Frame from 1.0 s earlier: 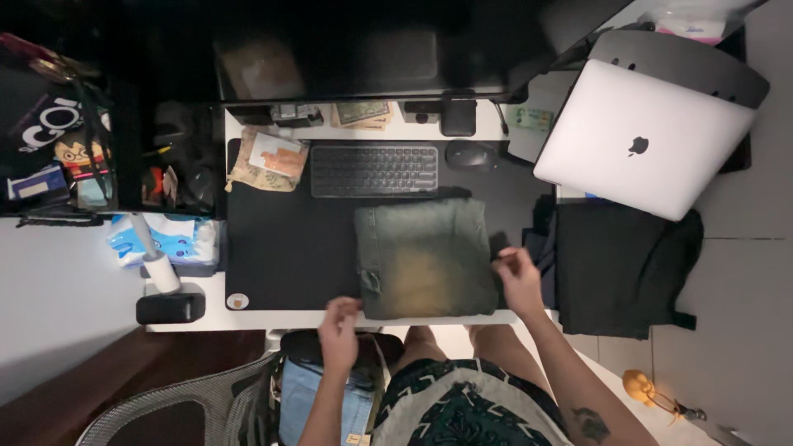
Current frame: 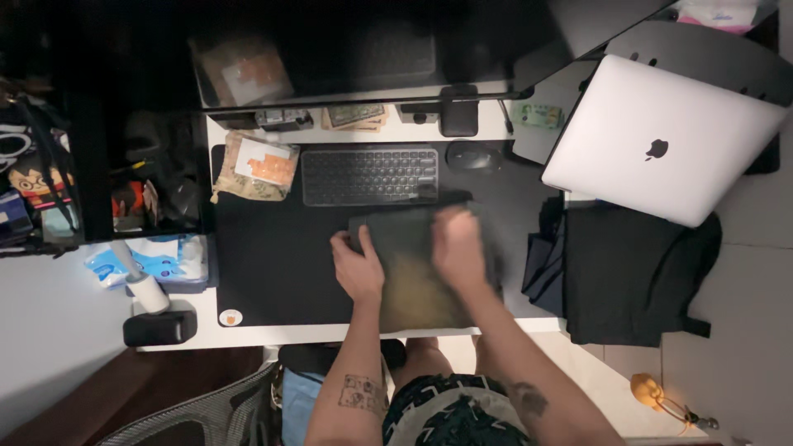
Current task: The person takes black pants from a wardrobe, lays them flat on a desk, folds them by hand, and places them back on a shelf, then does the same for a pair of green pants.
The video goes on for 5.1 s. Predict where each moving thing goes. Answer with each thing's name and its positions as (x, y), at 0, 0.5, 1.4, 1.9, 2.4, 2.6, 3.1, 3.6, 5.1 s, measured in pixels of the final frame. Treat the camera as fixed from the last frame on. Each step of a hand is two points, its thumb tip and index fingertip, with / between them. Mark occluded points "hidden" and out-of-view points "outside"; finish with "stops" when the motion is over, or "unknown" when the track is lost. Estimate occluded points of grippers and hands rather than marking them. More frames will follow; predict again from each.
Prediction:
folded green denim pants: (421, 269) (417, 268) (458, 279) (455, 269) (434, 271) (438, 270) (433, 275) (434, 276) (484, 302)
left hand: (358, 226)/(345, 233) (361, 222)/(343, 228) (427, 315)/(427, 276) (411, 342)/(435, 338) (379, 300)/(371, 299) (387, 278)/(374, 281) (378, 279)/(375, 297) (419, 266)/(405, 239) (474, 323)/(446, 279)
right hand: (436, 230)/(440, 213) (442, 228)/(452, 199) (513, 239)/(476, 261) (521, 300)/(519, 275) (513, 276)/(513, 266) (489, 256)/(500, 256) (486, 269)/(500, 270) (433, 248)/(440, 217) (510, 307)/(518, 281)

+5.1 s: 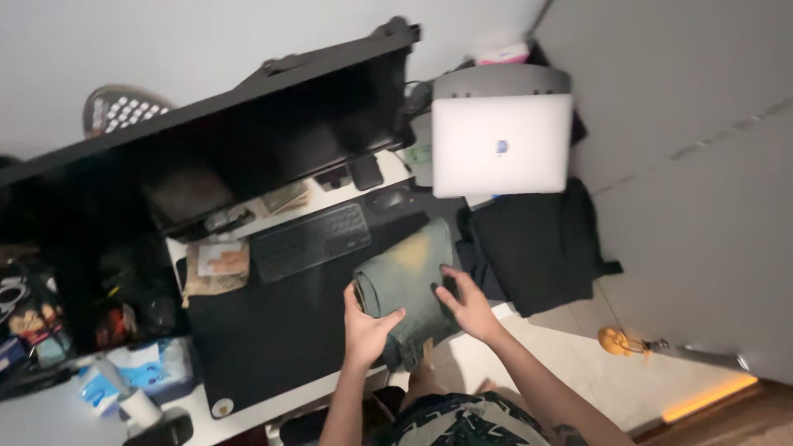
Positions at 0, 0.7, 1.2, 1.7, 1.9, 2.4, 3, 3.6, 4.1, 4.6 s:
folded green denim pants: (406, 291) outside outside outside outside outside outside outside outside outside
left hand: (401, 309)/(372, 284) outside outside outside outside outside outside outside outside outside
right hand: (439, 294)/(443, 273) outside outside outside outside outside outside outside outside outside

